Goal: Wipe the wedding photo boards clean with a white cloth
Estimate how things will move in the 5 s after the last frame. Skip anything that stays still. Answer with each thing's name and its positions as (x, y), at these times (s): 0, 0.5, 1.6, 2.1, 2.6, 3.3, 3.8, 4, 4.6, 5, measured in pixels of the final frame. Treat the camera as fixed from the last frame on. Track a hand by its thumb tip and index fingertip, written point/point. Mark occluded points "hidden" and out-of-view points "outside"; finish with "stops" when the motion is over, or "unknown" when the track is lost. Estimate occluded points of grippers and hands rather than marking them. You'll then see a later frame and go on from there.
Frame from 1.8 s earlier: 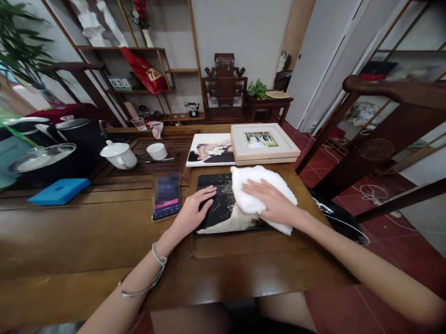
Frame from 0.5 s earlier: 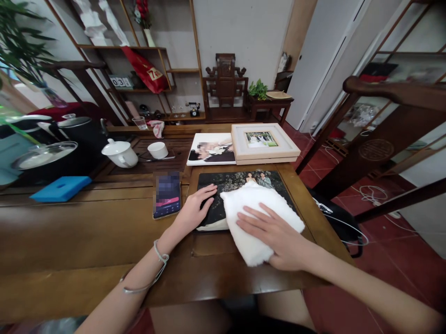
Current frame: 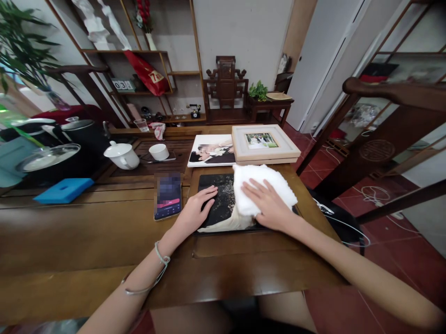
white cloth: (263, 189) (265, 188) (230, 237) (250, 202) (231, 183) (234, 234) (226, 233) (231, 235) (244, 193) (254, 202)
right hand: (260, 215)/(240, 190) (264, 207)/(244, 185) (205, 258)/(201, 228) (239, 207)/(233, 200) (223, 181)/(217, 180) (213, 251)/(209, 222) (197, 248)/(200, 224) (214, 257)/(207, 227) (242, 213)/(224, 191) (261, 223)/(233, 203)

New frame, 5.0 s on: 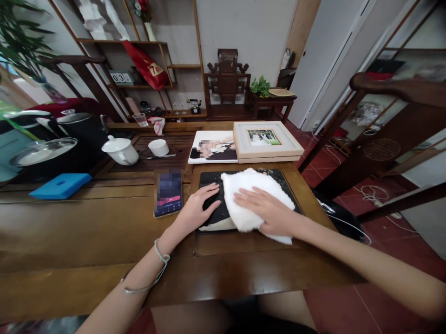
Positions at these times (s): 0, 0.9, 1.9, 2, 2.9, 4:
white cloth: (256, 200) hidden (278, 198) (281, 177) (281, 187) (266, 182)

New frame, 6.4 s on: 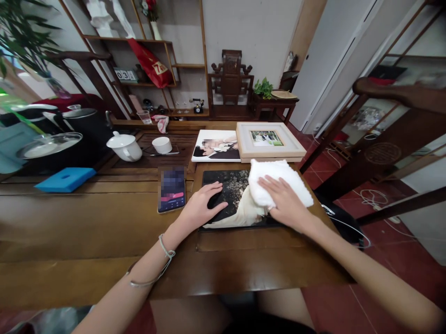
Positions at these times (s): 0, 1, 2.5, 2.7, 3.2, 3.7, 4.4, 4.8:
white cloth: (279, 185) (260, 201) (275, 200) (296, 192) (248, 220) (256, 205) (240, 183) (248, 180)
left hand: (227, 204)/(225, 188) (220, 198)/(226, 190) (222, 198)/(226, 191) (222, 198)/(226, 190) (219, 196)/(226, 192) stops
right hand: (271, 207)/(257, 184) (257, 229)/(238, 201) (269, 229)/(250, 199) (283, 210)/(272, 184) (215, 235)/(217, 208) (229, 219)/(232, 195) (220, 171)/(229, 181) (236, 169)/(239, 178)

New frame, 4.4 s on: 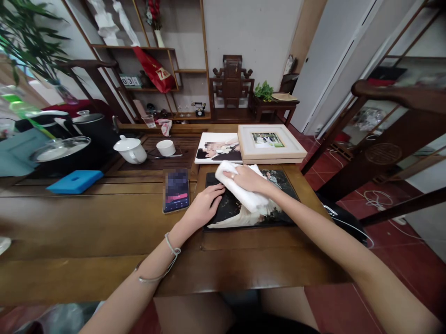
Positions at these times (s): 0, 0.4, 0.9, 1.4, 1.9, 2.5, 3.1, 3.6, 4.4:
white cloth: (242, 184) (250, 181) (270, 216) (289, 186) (263, 188) (271, 216) (254, 228) (246, 226) (266, 188)
right hand: (222, 172)/(231, 182) (239, 170)/(241, 178) (277, 241)/(248, 217) (286, 201)/(268, 182) (265, 203)/(244, 185) (285, 243)/(248, 220) (251, 258)/(229, 225) (224, 244)/(220, 213) (258, 204)/(246, 184)

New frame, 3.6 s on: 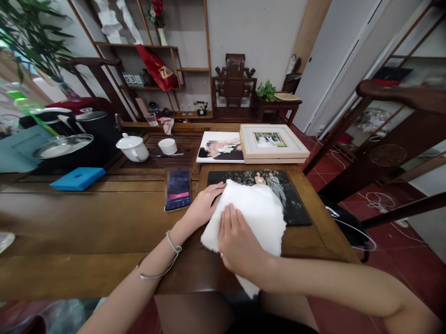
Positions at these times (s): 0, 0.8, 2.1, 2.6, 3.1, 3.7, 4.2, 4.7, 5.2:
white cloth: (247, 225) (268, 187) (254, 216) (230, 178) (290, 184) (284, 183) (273, 219) (252, 197) (273, 205)
right hand: (225, 243)/(221, 212) (260, 204)/(248, 184) (246, 241)/(230, 213) (219, 180)/(217, 180) (295, 200)/(272, 182) (283, 198)/(267, 177) (288, 245)/(254, 220) (241, 220)/(232, 195) (256, 217)/(249, 196)

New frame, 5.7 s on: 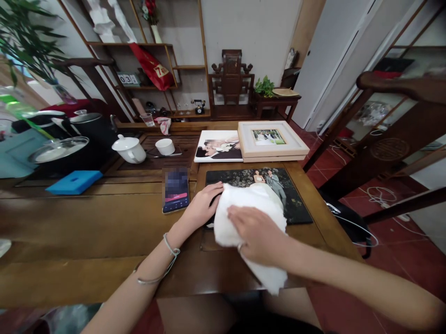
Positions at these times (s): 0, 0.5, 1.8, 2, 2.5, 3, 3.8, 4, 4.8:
white cloth: (251, 223) (228, 178) (286, 189) (273, 218) (296, 186) (257, 193) (264, 198) (259, 191) (243, 225)
right hand: (240, 241)/(227, 218) (214, 176)/(215, 177) (279, 210)/(264, 189) (269, 246)/(247, 220) (288, 201)/(275, 182) (255, 214)/(237, 195) (259, 219)/(242, 198) (242, 205)/(237, 189) (222, 236)/(219, 219)

